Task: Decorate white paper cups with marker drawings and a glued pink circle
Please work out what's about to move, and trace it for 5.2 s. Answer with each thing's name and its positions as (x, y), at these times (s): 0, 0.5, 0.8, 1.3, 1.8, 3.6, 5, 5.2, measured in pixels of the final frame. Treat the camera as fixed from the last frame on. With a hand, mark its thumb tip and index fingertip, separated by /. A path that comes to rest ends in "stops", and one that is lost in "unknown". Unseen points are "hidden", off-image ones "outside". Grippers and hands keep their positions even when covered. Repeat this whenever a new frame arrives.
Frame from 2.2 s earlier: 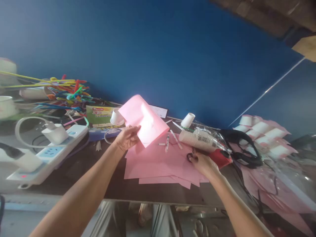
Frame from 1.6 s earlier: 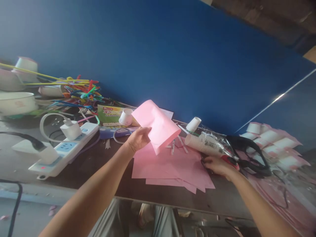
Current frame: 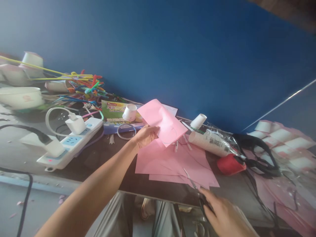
pink paper sheet with traced circle: (162, 122) (162, 120) (160, 115) (155, 115) (161, 121) (154, 118) stops
black-handled scissors: (199, 196) (192, 139) (191, 121) (182, 133) (182, 134) (170, 142) stops
left hand: (161, 128)/(164, 121) (160, 126)/(161, 122) (156, 123)/(157, 121) (155, 131)/(156, 130) (159, 130)/(160, 126) (151, 132)/(154, 124) (157, 133)/(160, 129) (158, 133)/(161, 128)
right hand: (207, 205)/(198, 193) (202, 137)/(187, 137) (200, 115)/(189, 117) (184, 128)/(181, 128) (183, 129)/(182, 132) (166, 144)/(162, 144) (165, 141)/(163, 145) (164, 141)/(164, 147)

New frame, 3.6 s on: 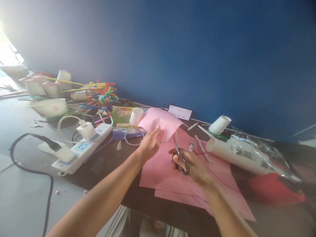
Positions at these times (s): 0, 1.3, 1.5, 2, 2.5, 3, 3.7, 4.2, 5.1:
left hand: (158, 139)/(162, 130) (165, 140)/(169, 135) (165, 140)/(170, 135) (164, 141)/(169, 132) (161, 142)/(166, 129) (162, 141)/(169, 130) (165, 139)/(168, 130) (163, 133)/(166, 129) (163, 130)/(166, 130)
right hand: (173, 155)/(170, 153) (172, 151)/(171, 155) (172, 151)/(172, 157) (173, 151)/(173, 159) (173, 151)/(172, 156) (171, 153)/(172, 156) (170, 154)/(171, 156) (170, 157)/(171, 156) (169, 158)/(170, 158)

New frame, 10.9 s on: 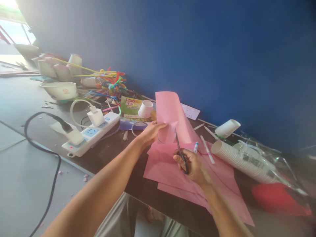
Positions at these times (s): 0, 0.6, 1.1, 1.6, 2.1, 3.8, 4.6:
pink paper sheet with traced circle: (173, 119) (173, 119) (173, 120) (173, 120) (173, 121) (172, 125) (191, 133)
black-handled scissors: (180, 152) (180, 153) (180, 152) (180, 152) (180, 153) (219, 132) (212, 90)
left hand: (170, 123)/(170, 124) (169, 123)/(170, 124) (169, 124)/(170, 124) (169, 124)/(170, 127) (171, 125)/(171, 129) (161, 119)/(165, 120) (172, 130)/(174, 133)
right hand: (173, 158)/(175, 158) (172, 159)/(175, 160) (172, 158)/(175, 159) (173, 157)/(174, 159) (174, 157)/(174, 157) (217, 135)/(204, 126) (202, 98)/(206, 91)

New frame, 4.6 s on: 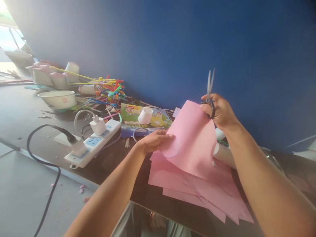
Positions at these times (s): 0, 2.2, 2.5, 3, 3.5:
black-handled scissors: (209, 99) (179, 149) (178, 149) (176, 149) (175, 147)
right hand: (200, 106)/(203, 99) (181, 148)/(172, 151) (179, 149)/(171, 152) (176, 150)/(169, 153) (175, 146)/(166, 147)

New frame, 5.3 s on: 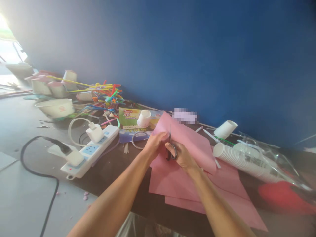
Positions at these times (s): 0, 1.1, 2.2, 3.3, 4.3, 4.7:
left hand: (167, 133)/(166, 134) (167, 132)/(165, 133) (167, 132)/(165, 131) (164, 127)/(162, 132) (162, 127)/(156, 134) (162, 128)/(155, 134)
right hand: (165, 143)/(168, 152) (165, 147)/(168, 152) (165, 147)/(170, 153) (165, 151)/(170, 155) stops

